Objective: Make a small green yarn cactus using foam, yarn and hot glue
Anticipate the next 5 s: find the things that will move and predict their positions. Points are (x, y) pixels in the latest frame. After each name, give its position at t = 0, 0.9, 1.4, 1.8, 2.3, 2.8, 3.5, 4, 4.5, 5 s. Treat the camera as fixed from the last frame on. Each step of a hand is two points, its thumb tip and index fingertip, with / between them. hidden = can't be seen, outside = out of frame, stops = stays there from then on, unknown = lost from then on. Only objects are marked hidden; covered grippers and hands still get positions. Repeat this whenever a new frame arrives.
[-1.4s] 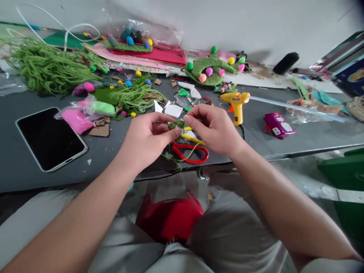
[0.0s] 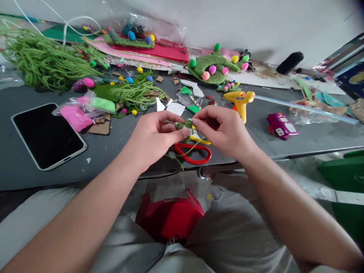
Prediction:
small yarn-wrapped foam cactus: (185, 127) (178, 113) (188, 129) (186, 129) (180, 116) (179, 111) (186, 128) (179, 113) (179, 112) (192, 130)
green yarn strand: (187, 152) (178, 155) (182, 153) (180, 158) (172, 154) (173, 156) (179, 161) (171, 154) (171, 154) (178, 160)
left hand: (196, 132)/(186, 125) (184, 115)/(172, 109) (195, 133)/(188, 125) (192, 134)/(186, 129) (189, 118)/(177, 114) (181, 111)/(172, 106) (195, 136)/(188, 129) (188, 115)/(177, 111) (185, 113)/(174, 107) (201, 134)/(191, 125)
right hand: (194, 122)/(194, 127) (191, 125)/(183, 127) (194, 130)/(191, 133) (196, 128)/(196, 132) (200, 127)/(183, 126) (199, 127)/(185, 127) (196, 128)/(197, 132) (199, 128)/(182, 129) (202, 126)/(186, 128) (199, 127)/(198, 129)

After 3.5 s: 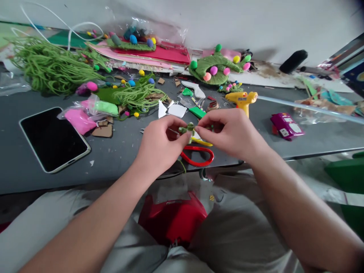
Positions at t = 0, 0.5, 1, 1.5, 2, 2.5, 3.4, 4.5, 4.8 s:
small yarn-wrapped foam cactus: (188, 130) (181, 116) (181, 114) (195, 132) (187, 127) (182, 120) (193, 134) (179, 116) (190, 126)
green yarn strand: (182, 163) (174, 157) (173, 157) (180, 162) (180, 160) (177, 155) (183, 162) (178, 155) (181, 157)
left hand: (197, 138)/(190, 131) (190, 118)/(179, 113) (187, 116)/(176, 109) (204, 137)/(194, 127) (196, 132)/(187, 125) (188, 121)/(179, 115) (198, 138)/(193, 132) (184, 116)/(175, 111) (196, 129)/(187, 121)
right hand: (198, 129)/(199, 134) (202, 130)/(184, 131) (204, 128)/(188, 130) (202, 128)/(200, 130) (199, 129)/(196, 134) (205, 134)/(192, 138) (201, 134)/(200, 138) (199, 127)/(186, 129) (200, 132)/(193, 137)

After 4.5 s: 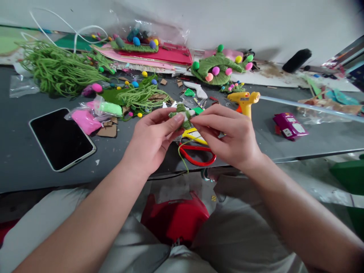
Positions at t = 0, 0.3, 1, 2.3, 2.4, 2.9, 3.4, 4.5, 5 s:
small yarn-wrapped foam cactus: (182, 116) (193, 126) (187, 126) (188, 129) (187, 125) (194, 134) (187, 125) (186, 124) (192, 134)
green yarn strand: (181, 155) (183, 156) (195, 155) (208, 158) (208, 159) (211, 156) (215, 163) (221, 163) (222, 162)
left hand: (187, 116)/(178, 111) (199, 128)/(189, 121) (194, 130)/(186, 126) (194, 132)/(188, 128) (194, 128)/(186, 124) (201, 137)/(192, 129) (194, 127)/(185, 121) (191, 125)/(183, 119) (195, 138)/(191, 133)
right hand: (201, 127)/(189, 129) (202, 132)/(196, 137) (200, 131)/(195, 134) (203, 133)/(199, 138) (202, 134)/(196, 137) (205, 132)/(197, 135) (203, 136)/(196, 141) (199, 135)/(194, 141) (204, 134)/(200, 137)

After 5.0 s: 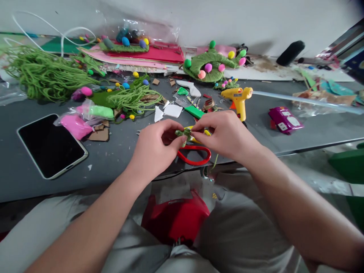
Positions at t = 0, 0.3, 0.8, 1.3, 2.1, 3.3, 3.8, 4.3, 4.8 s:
small yarn-wrapped foam cactus: (184, 134) (179, 126) (176, 119) (181, 130) (175, 123) (176, 123) (181, 128) (180, 127) (173, 122)
green yarn strand: (216, 160) (216, 162) (215, 164) (216, 157) (185, 128) (185, 130) (217, 160) (188, 129) (184, 126)
left hand: (187, 138)/(184, 133) (183, 130)/(179, 125) (183, 121)/(172, 117) (188, 132)/(177, 124) (181, 124)/(172, 119) (183, 125)/(174, 120) (187, 131)/(178, 123) (183, 131)/(179, 127) (181, 123)/(170, 119)
right hand: (197, 133)/(193, 136) (193, 132)/(189, 136) (194, 127)/(187, 130) (195, 129)/(187, 131) (190, 130)/(185, 132) (189, 132)/(186, 134) (194, 129)/(188, 133) (191, 130)/(190, 135) (189, 130)/(183, 132)

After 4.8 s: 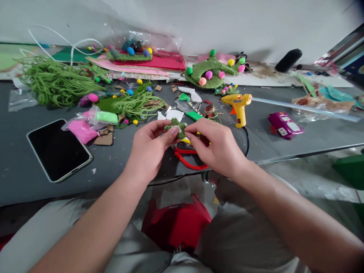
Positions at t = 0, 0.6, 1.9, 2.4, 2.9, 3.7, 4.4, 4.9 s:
small yarn-wrapped foam cactus: (176, 127) (184, 139) (185, 135) (181, 138) (180, 135) (184, 150) (156, 143) (126, 144)
red and yellow handled scissors: (185, 150) (185, 150) (185, 150) (185, 150) (185, 150) (185, 150) (185, 150) (178, 147)
green yarn strand: (185, 132) (192, 136) (192, 135) hidden hidden hidden (178, 137) (161, 138)
left hand: (183, 129)/(173, 125) (191, 143)/(182, 137) (189, 133)/(177, 127) (195, 142)/(191, 134) (187, 138)/(184, 133) (191, 141)/(188, 142) (156, 142)/(158, 142) (123, 141)/(125, 140)
right hand: (190, 135)/(185, 137) (199, 134)/(193, 137) (195, 137)/(190, 138) (194, 141)/(192, 146) (192, 140)/(188, 143) (194, 143)/(186, 145) (201, 136)/(200, 135) (203, 156)/(203, 151)

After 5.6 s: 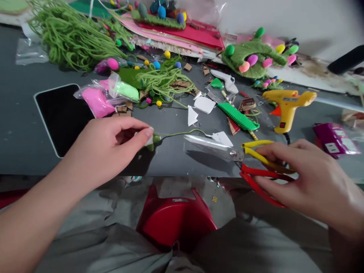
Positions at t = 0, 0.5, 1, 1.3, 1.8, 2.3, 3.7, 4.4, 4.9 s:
small yarn-wrapped foam cactus: (152, 140) (163, 148) (164, 148) (164, 148) (175, 147) (223, 146) (222, 147) (217, 151) (213, 151)
red and yellow handled scissors: (245, 158) (226, 160) (223, 158) (221, 157) (227, 137) (222, 128) stops
left hand: (153, 133)/(152, 135) (167, 142)/(167, 143) (166, 143)/(166, 144) (167, 144)/(165, 145) (172, 140)/(174, 139) (220, 143)/(219, 142) (225, 155)/(226, 142) (218, 158)/(219, 149) (215, 153)/(211, 153)
right hand: (256, 172)/(259, 164) (241, 173)/(248, 168) (238, 168)/(241, 162) (234, 169)/(237, 160) (235, 148)/(239, 139) (231, 156)/(230, 152) (228, 148)/(225, 152) (227, 154)/(224, 158) (225, 155)/(220, 158)

